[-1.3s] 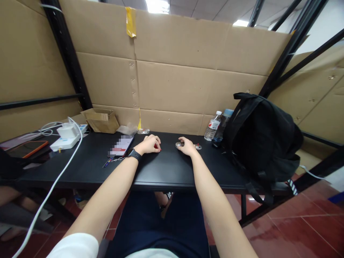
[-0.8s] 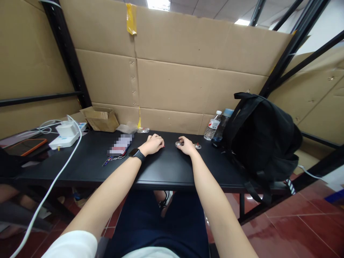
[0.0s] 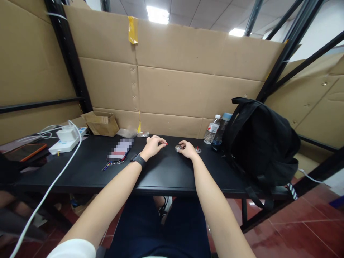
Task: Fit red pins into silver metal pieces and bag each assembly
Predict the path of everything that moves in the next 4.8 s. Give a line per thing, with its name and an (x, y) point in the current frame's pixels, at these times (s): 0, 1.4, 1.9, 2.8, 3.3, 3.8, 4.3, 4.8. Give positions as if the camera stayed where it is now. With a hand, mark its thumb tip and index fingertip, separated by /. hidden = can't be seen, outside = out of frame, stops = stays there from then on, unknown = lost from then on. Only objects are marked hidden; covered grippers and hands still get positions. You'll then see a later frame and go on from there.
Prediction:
silver metal disc: (179, 148) (170, 140) (169, 142) (169, 143) (170, 149) (170, 150) (169, 153) (169, 156)
red pin: (167, 145) (166, 141) (167, 142) (168, 143) (170, 147) (169, 149) (170, 150) (170, 153)
left hand: (166, 144)/(167, 145) (167, 142)/(166, 143) (167, 142)/(167, 144) (168, 144)/(168, 145) (170, 149)/(171, 148) (170, 152)/(169, 153) (170, 153)/(170, 153) (125, 128)/(122, 124)
right hand: (179, 151)/(179, 145) (169, 147)/(172, 137) (168, 148)/(170, 140) (170, 144)/(170, 145) (170, 147)/(171, 149) (170, 148)/(171, 150) (170, 149)/(171, 151) (172, 151)/(172, 153)

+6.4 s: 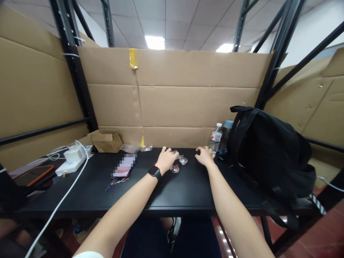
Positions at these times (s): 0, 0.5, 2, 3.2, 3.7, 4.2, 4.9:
silver metal disc with red pin: (202, 161) (202, 162) (174, 154) (189, 150) (184, 154) (182, 163) (180, 163)
silver metal disc: (175, 169) (176, 169) (173, 154) hidden (182, 154) (180, 164) (177, 164)
small clear plastic bag: (175, 154) (176, 154) (170, 156) (175, 156) (170, 159) stops
left hand: (173, 157)/(177, 156) (178, 166)/(177, 169) (171, 152)/(171, 153) (175, 161)/(178, 159) (171, 168)/(171, 167) (170, 172)/(175, 171) (168, 172)/(175, 172)
right hand: (196, 155)/(196, 151) (202, 163)/(200, 160) (174, 153)/(176, 155) (186, 149)/(188, 144) (181, 160)/(180, 151) (180, 170)/(177, 165) (177, 169)/(176, 165)

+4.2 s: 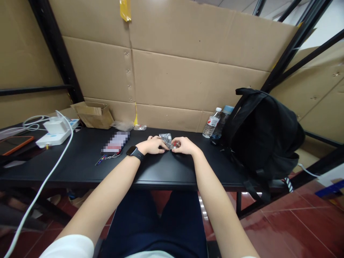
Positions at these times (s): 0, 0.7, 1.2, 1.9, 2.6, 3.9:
left hand: (163, 152)/(168, 151) (161, 152)/(168, 152) (162, 153)/(169, 153) (161, 153)/(167, 153) (162, 145)/(163, 144) (163, 143)/(164, 144)
right hand: (174, 151)/(172, 146) (171, 150)/(171, 146) (169, 146)/(170, 142) (168, 140)/(168, 137) (172, 144)/(171, 143) (168, 144)/(168, 143)

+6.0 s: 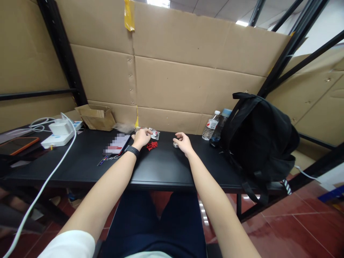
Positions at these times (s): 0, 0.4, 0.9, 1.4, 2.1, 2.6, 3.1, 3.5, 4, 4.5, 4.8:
silver metal disc: hidden hidden hidden (177, 143) (176, 144) (176, 141) (174, 135) (169, 137) stops
red pin: hidden hidden hidden hidden hidden (160, 137) (163, 136) (167, 137) (166, 136) (167, 139) (168, 139)
left hand: (150, 135)/(152, 134) (147, 137)/(150, 138) (157, 138)/(155, 138) (156, 139)/(155, 139) (153, 144)/(154, 144) (158, 138)/(158, 138) (164, 137)/(164, 137) (167, 138)/(167, 138) stops
right hand: (174, 139)/(175, 136) (176, 140)/(176, 136) (175, 141)/(176, 137) (176, 144)/(176, 139) (176, 146)/(175, 143) (175, 144)/(175, 140) (173, 139)/(175, 134) (169, 142)/(170, 135) (168, 142)/(169, 135) (169, 140)/(170, 139) (169, 139)/(169, 140)

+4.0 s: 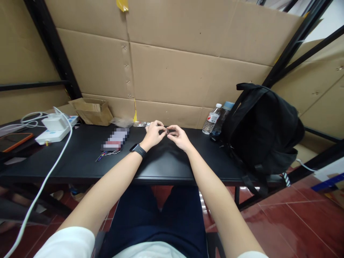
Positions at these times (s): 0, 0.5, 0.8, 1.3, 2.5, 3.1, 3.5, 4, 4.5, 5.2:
silver metal disc: (168, 131) (168, 134) (169, 133) (170, 144) (167, 149) stops
red pin: (166, 130) (167, 134) (168, 133) (171, 142) (167, 148) stops
silver metal disc: hidden hidden hidden hidden (177, 136) (167, 132) (167, 130) (167, 133) stops
red pin: hidden hidden hidden hidden (156, 138) (164, 134) (165, 132) (166, 133) (168, 134) (170, 135)
left hand: (167, 132)/(166, 132) (166, 133)/(166, 133) (168, 133)/(168, 133) (154, 139)/(152, 138) (155, 140)/(154, 141) (165, 135)/(165, 134) (166, 131)/(166, 132) (167, 133)/(166, 135) (168, 135)/(168, 136) (169, 139)/(169, 134)
right hand: (168, 136)/(169, 129) (169, 134)/(170, 133) (169, 133)/(169, 135) (172, 140)/(171, 141) (176, 139)/(175, 134) (167, 137)/(168, 130) (166, 137)/(169, 129) (167, 136)/(169, 134) (169, 136)/(170, 137) (170, 137)/(169, 139)

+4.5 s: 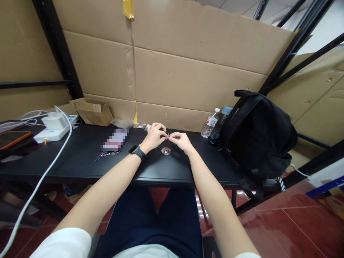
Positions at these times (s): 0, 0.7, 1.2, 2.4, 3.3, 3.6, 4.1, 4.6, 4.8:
silver metal disc: (166, 151) (166, 151) (166, 151) (167, 150) (170, 134) (169, 135) (169, 137) stops
red pin: (166, 150) (166, 150) (166, 150) (168, 148) (172, 135) (170, 135) hidden hidden hidden
left hand: (167, 137)/(167, 139) (168, 141)/(168, 136) (168, 144)/(168, 141) (161, 137)/(161, 139) (165, 135)/(165, 136) stops
right hand: (168, 139)/(169, 139) (169, 140)/(168, 141) (169, 140)/(168, 141) (170, 149)/(168, 150) (173, 134)/(173, 133) (170, 135)/(170, 134) (169, 137)/(167, 132) stops

